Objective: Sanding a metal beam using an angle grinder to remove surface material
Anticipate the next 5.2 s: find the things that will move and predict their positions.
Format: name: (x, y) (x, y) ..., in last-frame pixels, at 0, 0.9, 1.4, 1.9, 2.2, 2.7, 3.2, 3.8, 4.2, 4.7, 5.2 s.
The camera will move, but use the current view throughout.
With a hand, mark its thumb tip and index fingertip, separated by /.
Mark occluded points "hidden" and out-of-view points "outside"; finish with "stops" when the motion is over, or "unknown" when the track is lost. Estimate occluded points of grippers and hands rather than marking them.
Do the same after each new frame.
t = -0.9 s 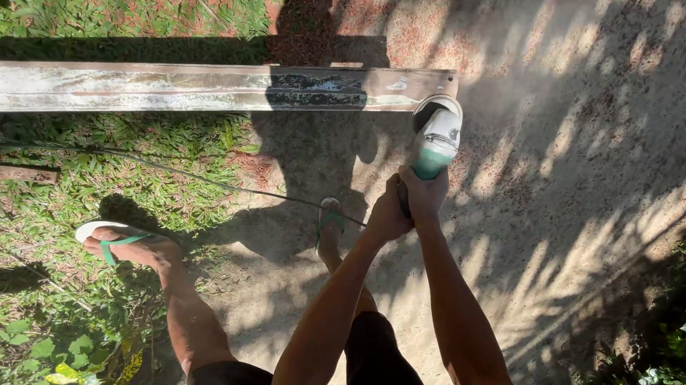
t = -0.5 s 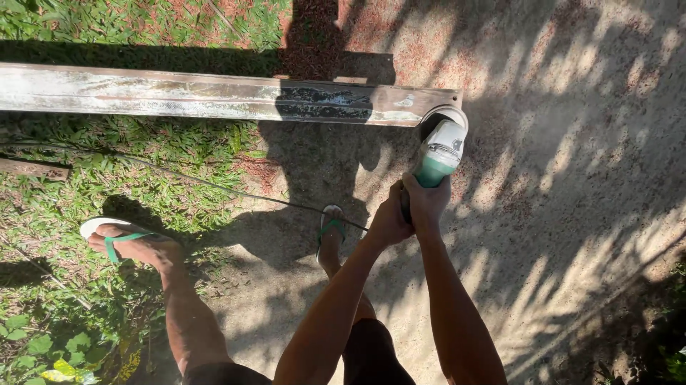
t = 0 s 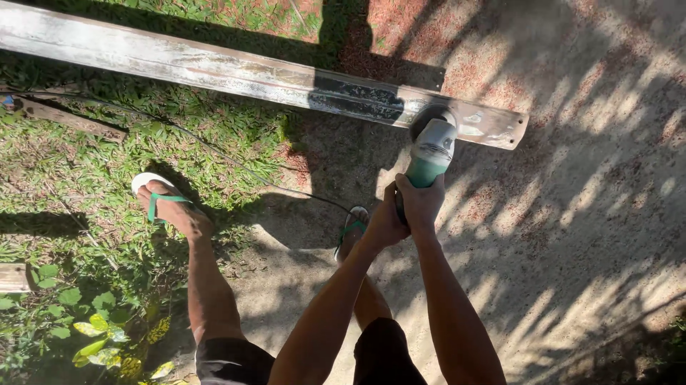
green and silver angle grinder: (432, 151) (446, 156) (374, 141) (294, 121) (251, 112) (177, 96) (95, 77) (80, 67) (171, 107) (80, 86) (195, 114)
left hand: (421, 220)/(403, 180) (425, 225)/(409, 183) (367, 211)/(349, 177) (298, 190)/(278, 158) (256, 182)/(237, 152) (184, 167)/(169, 140) (98, 150)/(86, 123) (81, 149)/(63, 121) (128, 175)/(124, 159) (122, 157)/(120, 146) (211, 187)/(201, 165)
right hand: (395, 176)/(421, 172) (407, 178)/(432, 173) (348, 169)/(373, 156) (278, 152)/(305, 138) (237, 147)/(267, 125) (168, 133)/(204, 103) (101, 118)/(135, 85) (89, 113)/(127, 84) (149, 141)/(177, 126) (56, 122)/(99, 92) (171, 146)/(209, 121)

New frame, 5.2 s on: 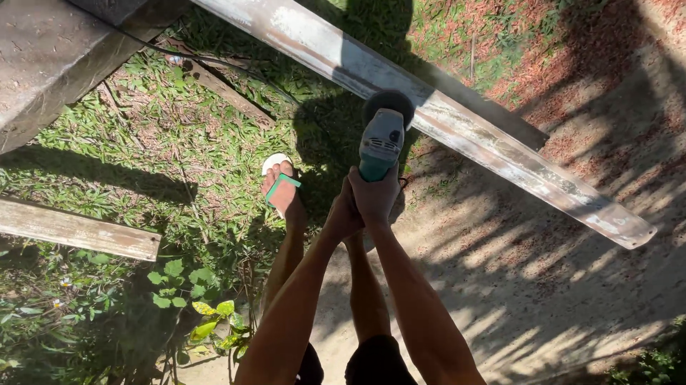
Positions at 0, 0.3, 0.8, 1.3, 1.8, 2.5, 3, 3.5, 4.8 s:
green and silver angle grinder: (382, 142) (428, 171) (530, 232) (562, 225) (497, 178) (450, 157) (553, 215) (601, 240) (347, 84)
left hand: (371, 211)/(364, 186) (413, 230)/(403, 196) (499, 285)/(490, 247) (546, 288)/(522, 248) (497, 249)/(469, 216) (456, 233)/(428, 198) (550, 284)/(525, 247) (579, 300)/(560, 261) (348, 165)/(325, 137)
right hand: (356, 168)/(395, 153) (398, 192)/(427, 182) (487, 240)/(505, 242) (518, 232)/(532, 237) (455, 199)/(474, 194) (418, 184)/(449, 169) (509, 229)/(526, 226) (554, 244)/(568, 250) (319, 123)/(341, 116)

